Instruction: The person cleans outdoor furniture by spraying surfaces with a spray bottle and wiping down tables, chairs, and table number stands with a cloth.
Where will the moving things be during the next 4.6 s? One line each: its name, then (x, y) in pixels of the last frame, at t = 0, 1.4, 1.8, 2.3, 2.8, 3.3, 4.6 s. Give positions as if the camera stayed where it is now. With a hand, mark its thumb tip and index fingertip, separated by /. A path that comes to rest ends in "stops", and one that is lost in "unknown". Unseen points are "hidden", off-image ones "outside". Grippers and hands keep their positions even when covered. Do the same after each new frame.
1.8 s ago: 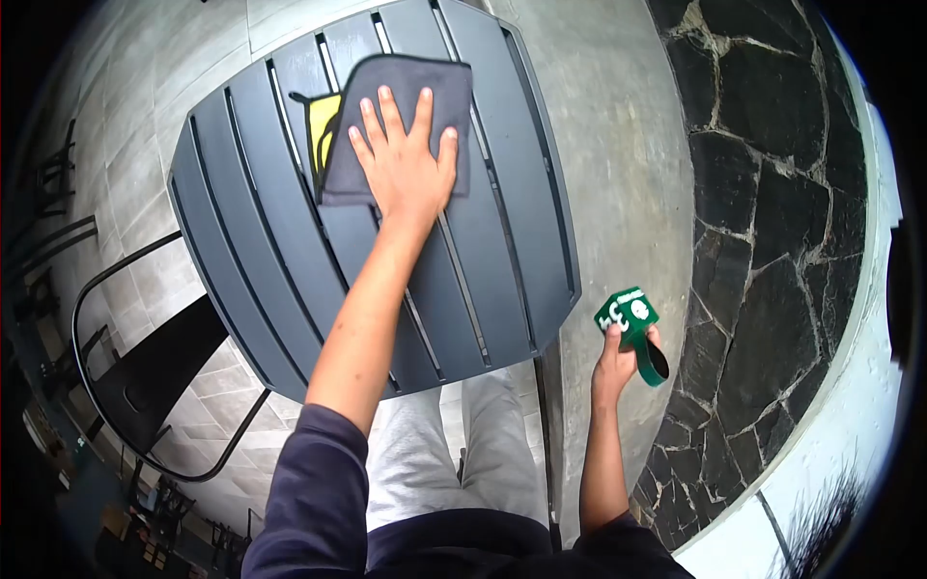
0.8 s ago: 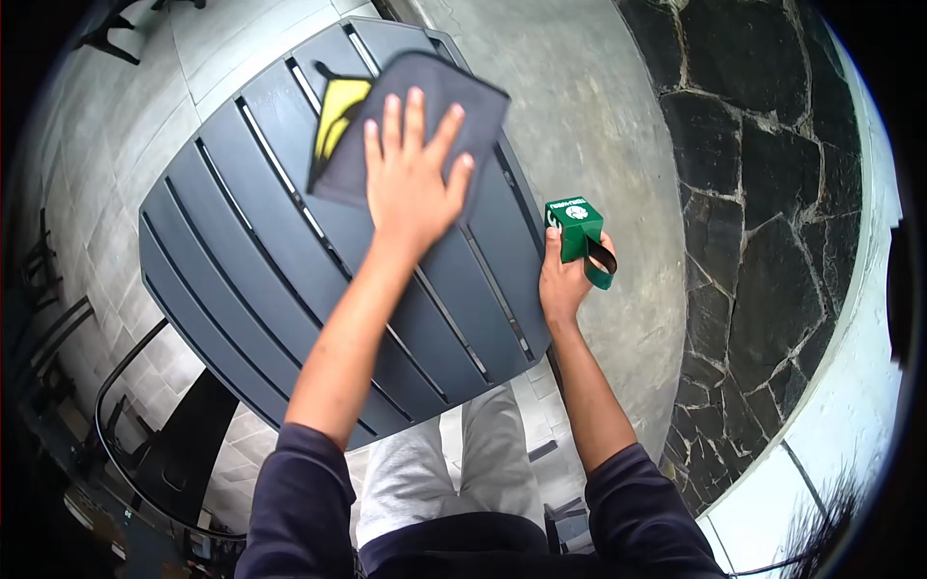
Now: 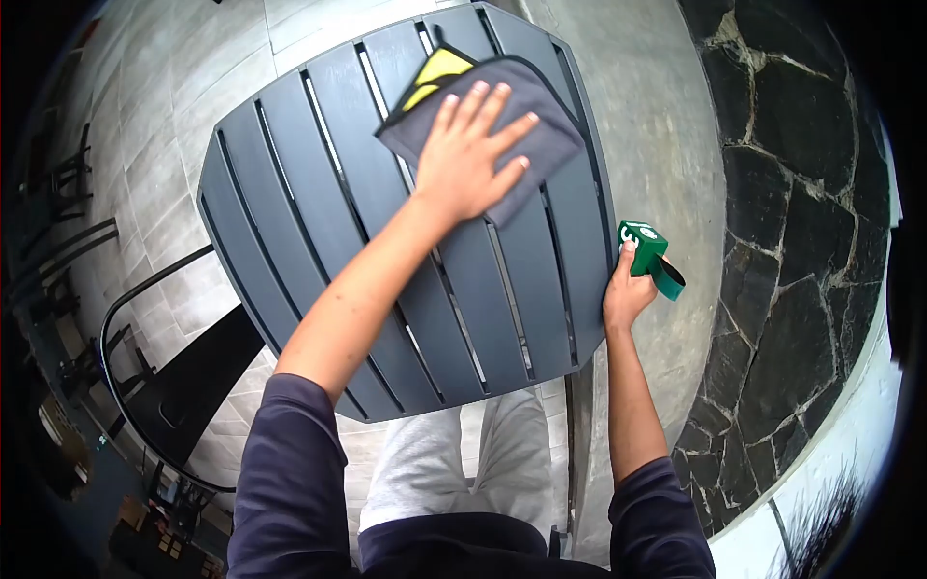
grey and yellow cloth: (482, 130) outside outside hidden hidden hidden hidden
green table number stand 34: (643, 250) outside outside outside hidden hidden hidden
left hand: (521, 163)/(531, 119) outside unknown
right hand: (631, 243)/(641, 246) outside outside unknown

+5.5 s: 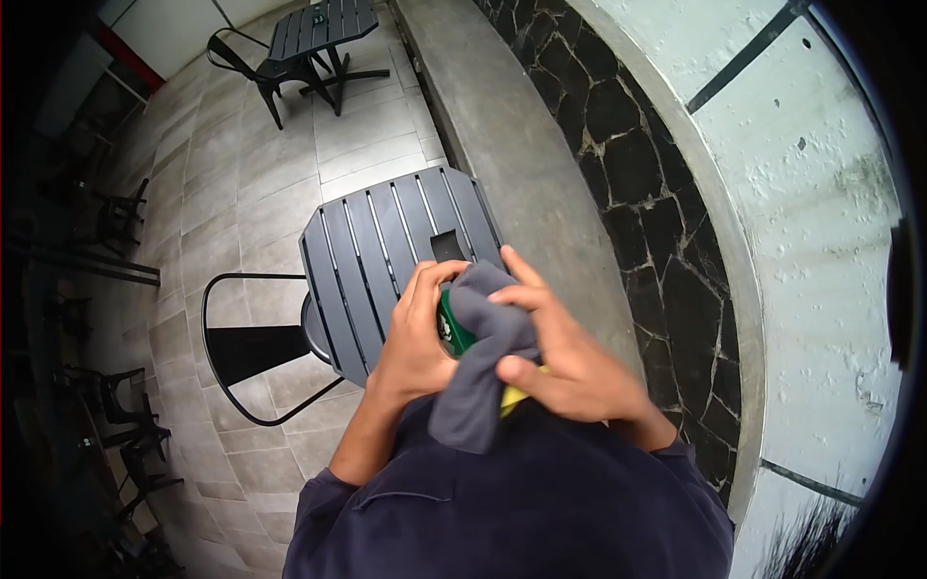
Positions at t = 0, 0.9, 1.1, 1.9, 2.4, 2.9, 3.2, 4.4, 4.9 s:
grey and yellow cloth: (485, 352) (498, 344) (502, 367) (519, 379) (591, 339) (484, 312) (652, 171) (480, 327) (457, 278)
green table number stand 34: (455, 321) (466, 342) (486, 352) (479, 358) (469, 331) (469, 347) (470, 355) (413, 319) (391, 296)
left hand: (493, 345)/(464, 269) (483, 354)/(475, 285) (497, 370)/(499, 304) (483, 382)/(499, 320) (486, 378)/(487, 276) (482, 386)/(477, 314) (487, 398)/(475, 329) (397, 297)/(424, 297) (411, 282)/(428, 270)
right hand: (513, 357)/(516, 272) (485, 334)/(483, 278) (488, 374)/(474, 314) (500, 376)/(484, 322) (606, 361)/(573, 226) (484, 282)/(491, 260) (664, 155)/(671, 150) (478, 362)/(469, 307) (439, 310)/(437, 253)

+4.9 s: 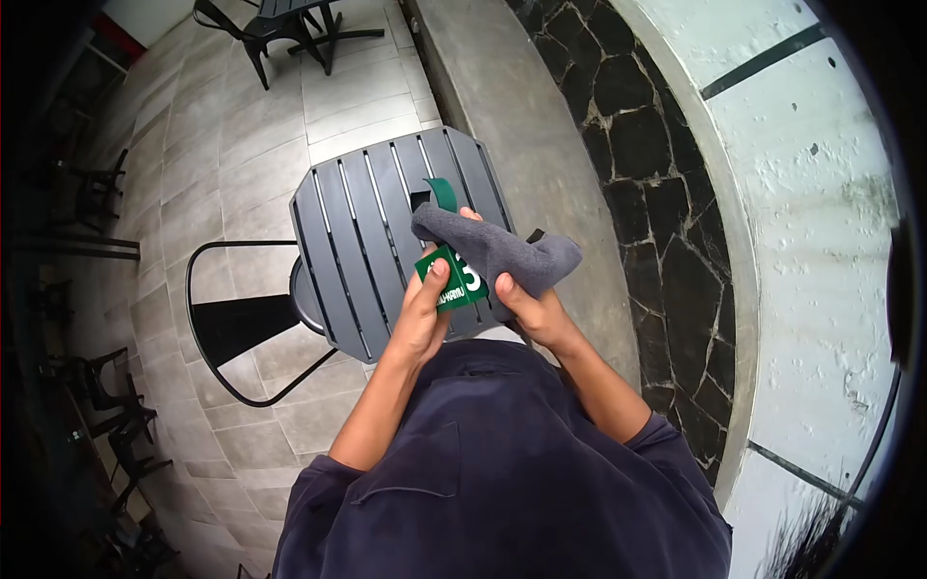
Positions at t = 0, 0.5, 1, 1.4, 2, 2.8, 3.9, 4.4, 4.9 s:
grey and yellow cloth: (500, 250) (449, 271) (409, 292) (412, 306) (541, 382) (519, 465) (451, 524) (336, 505) (257, 471)
green table number stand 34: (452, 275) (430, 209) (390, 257) (401, 272) (401, 243) (420, 228) stops
yellow spray bottle with white nozzle: hidden hidden hidden hidden hidden hidden outside outside (381, 511)
left hand: (441, 253)/(454, 239) (388, 238)/(451, 234) (369, 287)/(412, 278) (367, 290)/(396, 291) (403, 255)/(396, 233) (403, 229)/(434, 214) (441, 533)/(446, 520) (337, 510)/(329, 502) (258, 478)/(243, 464)
right hand: (483, 287)/(473, 221) (446, 320)/(441, 254) (391, 328)/(392, 277) (397, 339)/(398, 304) (540, 378)/(544, 384) (525, 460)/(521, 474) outside outside (368, 498)/(368, 485)

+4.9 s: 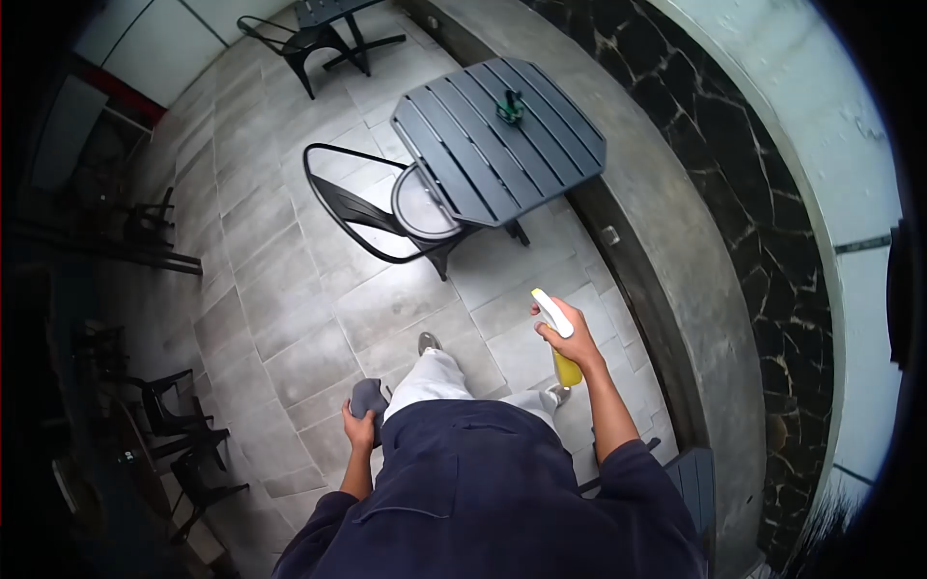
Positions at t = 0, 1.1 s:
grey and yellow cloth: (369, 404) (321, 188)
yellow spray bottle with white nozzle: (559, 342) (385, 231)
left hand: (370, 411)/(349, 400) (319, 174)/(317, 191)
right hand: (542, 323)/(538, 306) (370, 218)/(382, 218)

